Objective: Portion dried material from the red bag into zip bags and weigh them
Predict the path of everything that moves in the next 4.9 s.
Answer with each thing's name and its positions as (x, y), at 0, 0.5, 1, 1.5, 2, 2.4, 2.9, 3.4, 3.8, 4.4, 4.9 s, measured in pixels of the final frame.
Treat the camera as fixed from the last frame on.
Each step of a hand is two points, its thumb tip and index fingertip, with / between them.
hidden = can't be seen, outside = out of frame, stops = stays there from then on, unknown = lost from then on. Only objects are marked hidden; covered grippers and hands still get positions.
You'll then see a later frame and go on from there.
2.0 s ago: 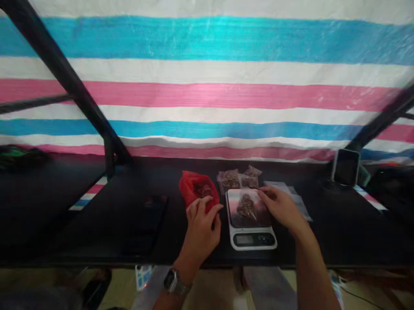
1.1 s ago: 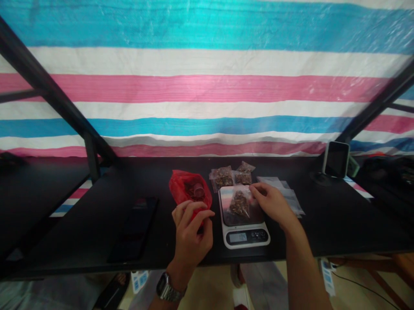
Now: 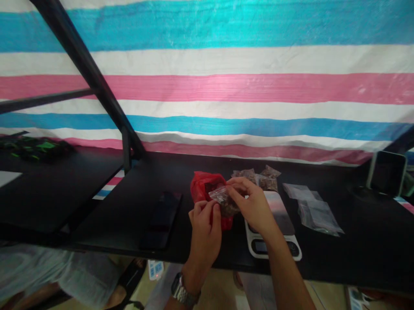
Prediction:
clear zip bag of dried material: (224, 200) (214, 206) (213, 204) (215, 209) (214, 208) (216, 208) (213, 201) (260, 206) (267, 211) stops
left hand: (214, 205)/(221, 205) (201, 201)/(212, 204) (205, 195)/(207, 198) (203, 203)/(207, 200) (202, 204)/(205, 200) (203, 205)/(206, 200) (202, 201)/(200, 194) (210, 205)/(211, 202) (211, 203)/(215, 203) (209, 200)/(213, 200) (214, 201)/(217, 202)
right hand: (225, 187)/(225, 185) (216, 187)/(215, 186) (217, 193)/(216, 194) (217, 197)/(214, 197) (214, 196)/(209, 196) (215, 196)/(211, 196) (219, 191)/(214, 191) (264, 190)/(264, 195) (279, 193)/(275, 195) (288, 185)/(282, 189) (279, 187)/(273, 192)

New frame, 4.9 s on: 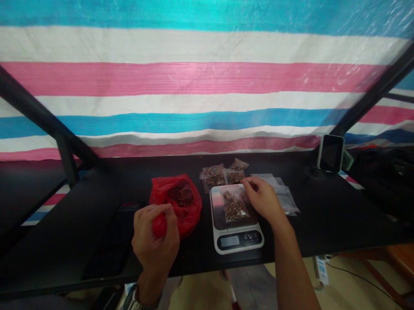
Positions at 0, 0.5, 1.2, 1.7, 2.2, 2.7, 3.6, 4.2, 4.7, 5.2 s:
clear zip bag of dried material: (234, 205) (226, 201) (193, 206) (190, 209) (190, 213) (196, 211) (214, 181) (223, 176) (218, 170) (220, 172)
left hand: (169, 208)/(172, 208) (189, 221)/(192, 220) (178, 203)/(189, 203) (173, 205)/(186, 208) (177, 205)/(186, 206) (183, 203)/(192, 204) (174, 212)/(178, 196) (152, 218)/(164, 205) (155, 218)/(169, 208) (152, 228)/(167, 217)
right hand: (243, 180)/(239, 186) (232, 180)/(230, 185) (198, 201)/(203, 186) (198, 197)/(202, 190) (196, 201)/(195, 190) (192, 202)/(192, 186) (221, 168)/(224, 170) (230, 170)/(227, 169) (214, 176)/(211, 177) (256, 182)/(259, 179)

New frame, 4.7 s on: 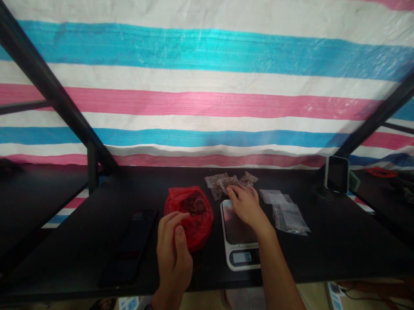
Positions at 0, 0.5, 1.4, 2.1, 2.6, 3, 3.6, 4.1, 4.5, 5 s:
clear zip bag: hidden (269, 194) (193, 225) (172, 232) (165, 257) (153, 261) (176, 260) (188, 273) (183, 268) (184, 271)
red plastic bag: (190, 215) (190, 215) (190, 215) (191, 222) (191, 224) (191, 222) (191, 222) (191, 222) (191, 222) (197, 222)
small clear plastic cup: (199, 206) (199, 206) (199, 206) (199, 206) (198, 208) (197, 210) (194, 227) (192, 223) (193, 225) (197, 219)
left hand: (177, 225)/(189, 217) (176, 235)/(188, 225) (201, 229)/(191, 213) (159, 219)/(163, 207) (152, 233)/(160, 219) (159, 250)/(150, 231) (180, 251)/(177, 234) (191, 260)/(187, 239) (190, 252)/(181, 235) (190, 256)/(183, 236)
right hand: (226, 189)/(222, 190) (265, 197)/(268, 195) (205, 227)/(200, 220) unknown

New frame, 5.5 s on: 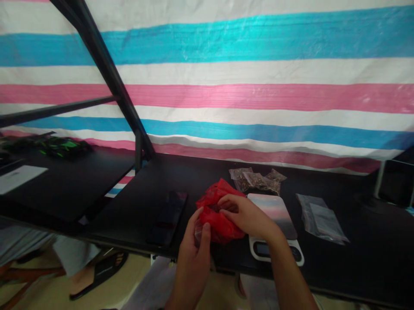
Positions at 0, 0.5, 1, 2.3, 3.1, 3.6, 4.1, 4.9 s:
clear zip bag: (199, 233) (204, 242) (211, 248) (195, 230) (207, 200) (219, 209) (217, 210) (221, 201)
small clear plastic cup: (227, 201) (230, 198) (215, 208) (221, 200) (224, 207) (225, 196) (222, 197) (225, 191)
left hand: (205, 220)/(201, 208) (208, 231)/(212, 227) (210, 243)/(218, 238) (202, 219)/(192, 207) (205, 200)/(207, 181) (230, 209)/(217, 188) (226, 209)/(217, 187) (228, 200)/(220, 179)
right hand: (221, 213)/(216, 209) (228, 200)/(226, 196) (217, 210)/(209, 203) (224, 199)/(220, 198) (227, 208)/(223, 204) (228, 196)/(228, 191) (228, 202)/(221, 194) (233, 199)/(222, 189)

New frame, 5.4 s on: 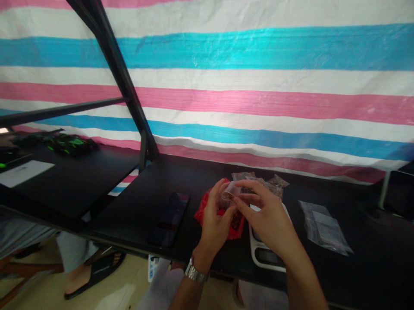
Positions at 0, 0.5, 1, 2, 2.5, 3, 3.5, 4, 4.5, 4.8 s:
clear zip bag: (224, 202) (223, 202) (219, 203) (189, 234) (184, 289) (187, 284) (221, 263) (243, 253) (225, 238) (222, 242)
small clear plastic cup: (232, 190) (231, 191) (232, 188) (230, 202) (203, 242) (194, 256) (233, 197) (232, 208) (237, 216) (236, 218)
left hand: (235, 202)/(223, 181) (235, 202)/(221, 180) (227, 204)/(215, 186) (202, 235)/(203, 213) (193, 287)/(176, 269) (196, 279)/(181, 263) (226, 260)/(210, 238) (247, 248)/(233, 230) (229, 228)/(216, 218) (225, 230)/(212, 223)
right hand: (236, 197)/(232, 185) (234, 198)/(229, 189) (239, 197)/(233, 184) (233, 204)/(230, 199) (207, 250)/(198, 245) (197, 264)/(186, 258) (235, 201)/(231, 194) (238, 204)/(231, 201) (240, 220)/(232, 218) (235, 221)/(230, 217)

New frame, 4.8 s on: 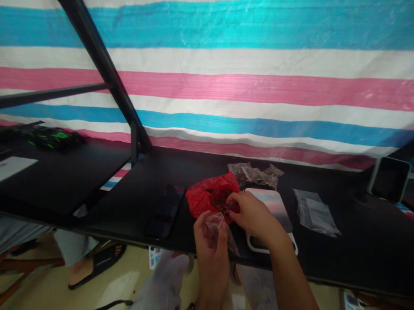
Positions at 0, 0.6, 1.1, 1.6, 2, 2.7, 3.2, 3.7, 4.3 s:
clear zip bag: (218, 231) (219, 230) (218, 228) (209, 224) (207, 221) (198, 224) (198, 223) (210, 233) (217, 233)
small clear plastic cup: (232, 208) (231, 209) (230, 200) (213, 208) (209, 200) hidden hidden hidden (220, 192)
left hand: (221, 219)/(208, 212) (220, 219)/(207, 212) (223, 223)/(205, 205) (217, 219)/(200, 202) (212, 218)/(198, 200) (206, 216)/(198, 207) (203, 214)/(194, 206) (215, 228)/(205, 218) (222, 228)/(209, 217)
right hand: (231, 210)/(226, 207) (231, 214)/(224, 212) (233, 198)/(228, 194) (222, 215)/(209, 201) (216, 206)/(208, 197) (178, 196)/(175, 201) (179, 188)/(177, 193) (224, 201)/(221, 201) (222, 198)/(217, 195)

